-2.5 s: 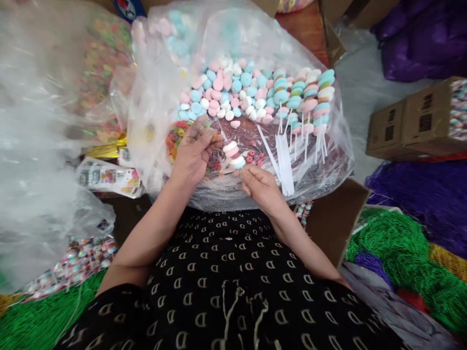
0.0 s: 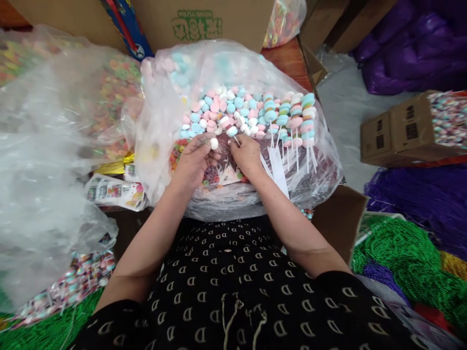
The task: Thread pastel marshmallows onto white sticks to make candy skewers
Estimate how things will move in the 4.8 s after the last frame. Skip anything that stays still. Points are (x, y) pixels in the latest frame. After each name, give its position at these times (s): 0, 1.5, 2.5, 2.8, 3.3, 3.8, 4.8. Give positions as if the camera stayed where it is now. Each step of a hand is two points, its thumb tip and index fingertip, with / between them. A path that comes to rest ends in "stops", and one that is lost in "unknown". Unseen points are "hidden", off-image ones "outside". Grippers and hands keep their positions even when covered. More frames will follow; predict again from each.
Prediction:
pastel marshmallow skewer: (229, 127) (229, 165) (231, 169) (230, 168) (230, 165) (231, 157) (229, 139)
white marshmallow: (214, 143) (215, 144) (219, 148) (222, 150) (223, 152) (224, 146) (220, 130)
left hand: (213, 139)/(212, 137) (218, 141)/(216, 140) (222, 153)/(220, 143) (223, 155)/(224, 147) (220, 158)/(226, 149) (216, 137)/(223, 141) unknown
right hand: (232, 142)/(230, 147) (235, 181)/(227, 188) (234, 184)/(229, 193) (233, 183)/(225, 190) (230, 181)/(221, 187) (229, 176)/(226, 187) (240, 167)/(237, 178)

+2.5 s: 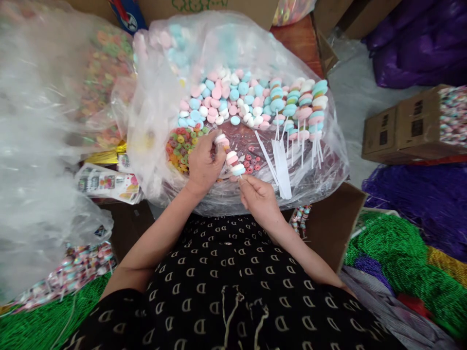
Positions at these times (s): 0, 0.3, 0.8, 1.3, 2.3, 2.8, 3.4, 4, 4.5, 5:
pastel marshmallow skewer: (234, 162) (232, 161) (232, 159) (233, 150) (233, 129) (289, 91) (287, 96) stops
white skewer stick: hidden hidden hidden hidden hidden (267, 154) (264, 151) (236, 167) (235, 172) (235, 164)
white marshmallow: (220, 139) (223, 142) (224, 144) (226, 137) (222, 118) (288, 76) hidden hidden hidden hidden
left hand: (223, 144)/(222, 134) (224, 146)/(225, 138) (221, 150)/(227, 140) (218, 126)/(224, 132) unknown
right hand: (235, 178)/(229, 188) (234, 177)/(225, 185) (231, 175)/(222, 181) (231, 169)/(226, 181) (243, 160)/(239, 172) (287, 123)/(283, 112) (273, 166)/(271, 169) (243, 184)/(244, 192) (240, 185)/(241, 190) (244, 168)/(239, 168)

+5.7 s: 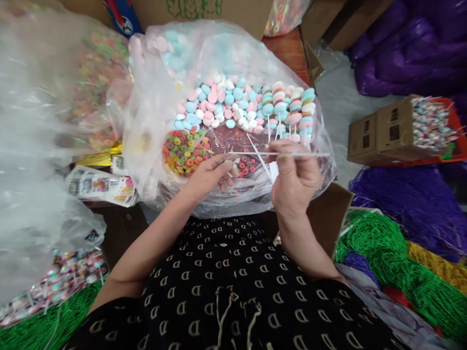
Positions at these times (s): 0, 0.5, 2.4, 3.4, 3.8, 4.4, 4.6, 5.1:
white skewer stick: (277, 154) (244, 125) hidden (235, 182) (232, 181) (236, 182) (237, 176) (236, 179)
blue and white marshmallow: hidden hidden (214, 146) (217, 152) (212, 150) (222, 156) (223, 150) (223, 155)
left hand: (234, 160)/(234, 160) (205, 129)/(212, 131) (211, 140)/(216, 142) (221, 154)/(216, 150) (218, 151)/(212, 149) (226, 158)/(222, 155) (225, 159)/(221, 145) (223, 162)/(228, 147)
right hand: (279, 153)/(265, 151) (237, 122)/(234, 134) unknown

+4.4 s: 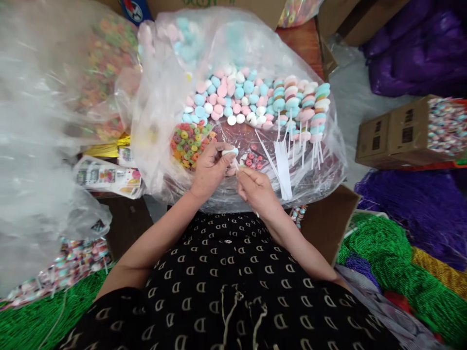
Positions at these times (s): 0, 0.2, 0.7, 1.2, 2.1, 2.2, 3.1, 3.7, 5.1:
white skewer stick: (243, 179) (244, 172) (243, 175) (246, 174) (247, 165) (245, 169) (236, 176) (240, 172) (236, 175)
blue and white marshmallow: (230, 152) (232, 145) (231, 150) (230, 150) (244, 159) (241, 164) (233, 170) (237, 167) (233, 171)
orange gummy ring: hidden hidden hidden hidden hidden hidden (217, 144) (234, 160) (230, 164)
left hand: (234, 153)/(230, 151) (234, 155)/(230, 140) (231, 157)/(237, 142) (228, 154)/(234, 142) (209, 153)/(208, 156) (208, 148)/(208, 150) (217, 141)/(217, 137) (220, 143)/(221, 129) (218, 146)/(216, 133)
right hand: (232, 168)/(226, 180) (234, 164)/(228, 173) (235, 168)/(231, 180) (241, 171)/(239, 180) (244, 169)/(240, 177) (242, 172)/(237, 180) (235, 180)/(230, 188) (238, 175)/(233, 186) (233, 180)/(228, 187)

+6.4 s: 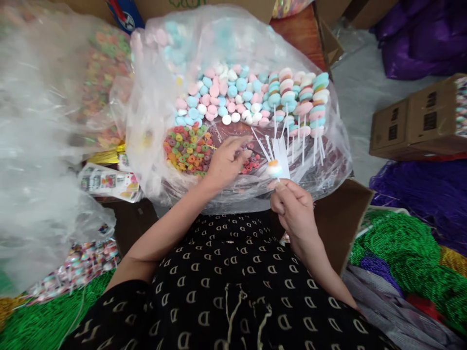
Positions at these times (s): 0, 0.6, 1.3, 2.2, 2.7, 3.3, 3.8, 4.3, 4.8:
white skewer stick: (277, 177) (253, 180) (236, 181) (242, 179) (237, 184) (245, 172) (260, 141) (237, 121) (236, 142)
blue and white marshmallow: (275, 170) (250, 174) (233, 175) (239, 173) (233, 178) (242, 166) (257, 132) (231, 114) (232, 134)
orange gummy ring: (273, 163) (247, 168) (230, 169) (237, 167) (231, 172) (241, 162) (256, 125) (227, 110) (231, 128)
purple gummy ring: hidden hidden (219, 154) (235, 163) (228, 169) (239, 157) (254, 118) (242, 121) (230, 123)
white marshmallow: hidden hidden hidden hidden hidden hidden (227, 122) (211, 134) (222, 147)
left hand: (248, 151)/(252, 143) (212, 154)/(209, 157) (222, 156)/(224, 152) (214, 165)/(213, 166) (218, 150)/(216, 144) (235, 151)/(239, 151) (225, 126)/(230, 121) (216, 127)/(216, 129) (218, 137)/(227, 134)
right hand: (275, 181)/(270, 190) (249, 183)/(244, 193) (234, 184)/(230, 193) (239, 182)/(235, 190) (234, 187)/(233, 197) (241, 173)/(237, 184) (246, 137)/(247, 148) (235, 122)/(235, 121) (223, 137)/(228, 154)

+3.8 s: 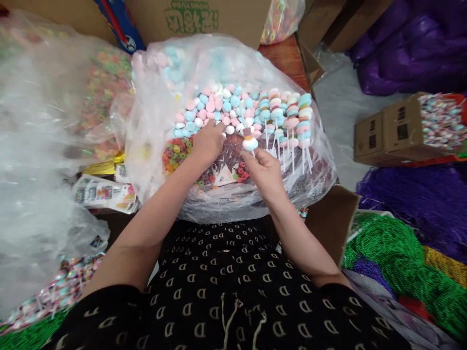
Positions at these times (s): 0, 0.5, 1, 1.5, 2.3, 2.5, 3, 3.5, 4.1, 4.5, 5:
white skewer stick: (253, 153) (232, 133) (231, 154) (233, 160) (234, 185) (235, 187) (237, 188) (236, 192) (238, 191) (236, 189) (235, 182)
blue and white marshmallow: (250, 145) (225, 127) (228, 147) (230, 152) (230, 179) (231, 181) (233, 183) (232, 187) (233, 186) (232, 183) (232, 176)
orange gummy ring: (249, 138) (222, 123) (227, 141) (227, 147) (227, 173) (228, 175) (230, 178) (229, 181) (230, 181) (229, 178) (229, 171)
purple gummy ring: (247, 132) (237, 135) (226, 138) (226, 143) (225, 170) (225, 172) (227, 173) (226, 177) (228, 177) (227, 174) (226, 169)
white marshmallow: (222, 134) (208, 146) (219, 158) (218, 159) (213, 153) (213, 154) (211, 156) (210, 156) (216, 161) stops
left hand: (220, 138)/(225, 134) (212, 140)/(212, 142) (215, 149)/(222, 146) (226, 159)/(226, 157) (209, 147)/(215, 142) (210, 146)/(213, 142) (211, 149)/(207, 141) (211, 153)/(208, 140) (217, 163)/(219, 153) (220, 165)/(223, 151) (221, 163)/(222, 146)
right hand: (240, 149)/(242, 159) (230, 134)/(230, 133) (220, 150)/(224, 165) (219, 158)/(224, 164) (231, 186)/(226, 194) (232, 189)/(230, 200) (235, 191)/(231, 200) (232, 195)/(229, 205) (234, 193)/(229, 202) (231, 190)/(225, 197) (230, 182)/(225, 190)

